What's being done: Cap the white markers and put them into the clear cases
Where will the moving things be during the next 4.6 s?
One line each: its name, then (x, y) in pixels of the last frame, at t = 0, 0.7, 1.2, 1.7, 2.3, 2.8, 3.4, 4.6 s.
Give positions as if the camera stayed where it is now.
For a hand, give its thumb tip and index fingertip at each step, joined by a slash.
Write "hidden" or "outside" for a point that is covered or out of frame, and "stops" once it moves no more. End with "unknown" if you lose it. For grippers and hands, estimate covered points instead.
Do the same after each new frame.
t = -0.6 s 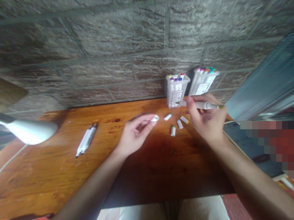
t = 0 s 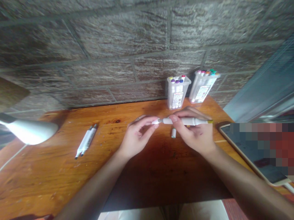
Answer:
white marker with yellow tip: (186, 121) (198, 98) (176, 111) (176, 110) (176, 112) (174, 110) (172, 112) (169, 120)
white marker cap with yellow end: (156, 122) (154, 120) (154, 122) (157, 122) (157, 122) (154, 117) (159, 122) (158, 129)
left hand: (157, 127)/(159, 120) (156, 126)/(156, 119) (157, 127)/(157, 120) (157, 128)/(159, 123) (155, 129)/(158, 125) (152, 120)/(153, 117) (158, 128)/(159, 125) (155, 133)/(157, 127)
right hand: (172, 118)/(171, 120) (186, 99)/(183, 98) (171, 112)/(168, 113) (173, 108)/(166, 112) (171, 111)/(172, 116) (175, 109)/(168, 107) (173, 109)/(174, 111) (174, 107)/(170, 117)

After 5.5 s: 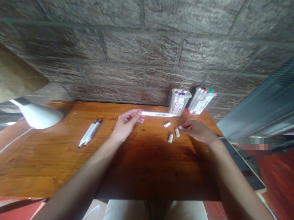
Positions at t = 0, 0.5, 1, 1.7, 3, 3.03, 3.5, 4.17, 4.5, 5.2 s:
white marker with yellow tip: (159, 114) (158, 115) (161, 119) (168, 122) (159, 118) (159, 118) (161, 121) (162, 124) (162, 124) (159, 126)
white marker cap with yellow end: (145, 113) (144, 113) (146, 116) (151, 119) (148, 117) (148, 117) (148, 118) (149, 123) (148, 124) (146, 125)
white marker cap with yellow end: (181, 127) (180, 118) (180, 120) (187, 124) (173, 120) (173, 120) (175, 123) hidden hidden hidden
left hand: (143, 114)/(144, 113) (143, 114)/(144, 111) (143, 117)/(146, 113) (148, 119)/(150, 120) (147, 120)/(146, 116) (146, 119)/(146, 116) (145, 118)/(146, 116) (146, 120)/(143, 131) (146, 120)/(141, 132) (142, 120)/(141, 135)
right hand: (180, 129)/(182, 131) (180, 121)/(179, 119) (179, 124)/(177, 118) (193, 107)/(182, 117) (174, 119)/(172, 117) (174, 119)/(172, 117) (174, 116)/(173, 128) (177, 115)/(175, 127) (176, 116)/(176, 130) (175, 118)/(180, 135)

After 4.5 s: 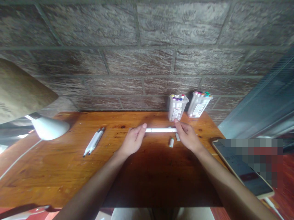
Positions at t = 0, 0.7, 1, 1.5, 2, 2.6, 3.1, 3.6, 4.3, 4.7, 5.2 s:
white marker with yellow tip: (161, 130) (159, 132) (161, 128) (159, 121) (160, 122) (163, 120) (154, 124) (170, 113) (198, 78) (186, 90) hidden
white marker cap with yellow end: (148, 130) (146, 131) (149, 128) (146, 121) (147, 123) (148, 124) (141, 120) (159, 105) (208, 63) (188, 84) hidden
white marker cap with yellow end: hidden hidden hidden (175, 121) (176, 120) (180, 117) (169, 128) hidden hidden hidden hidden
left hand: (146, 126)/(142, 139) (142, 127)/(142, 141) (146, 126)/(146, 135) (146, 124)/(146, 121) (146, 124)/(146, 121) (146, 125)/(146, 124) (144, 123)/(144, 118) (146, 126)/(141, 113) (148, 133)/(147, 127) stops
right hand: (175, 121)/(175, 134) (173, 123)/(179, 139) (176, 120)/(183, 133) (172, 125)/(173, 122) (175, 123)/(173, 118) (178, 120)/(176, 117) (169, 130)/(170, 128) (176, 123)/(174, 122) (189, 86)/(191, 83) (184, 96)/(185, 85) (184, 102)/(183, 101)

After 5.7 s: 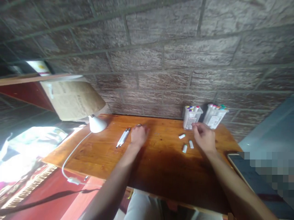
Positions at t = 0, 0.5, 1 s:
white marker with dark tips: (122, 138) (123, 138) (132, 137)
left hand: (148, 129)/(147, 129) (125, 133)/(123, 135) (137, 135)/(133, 137)

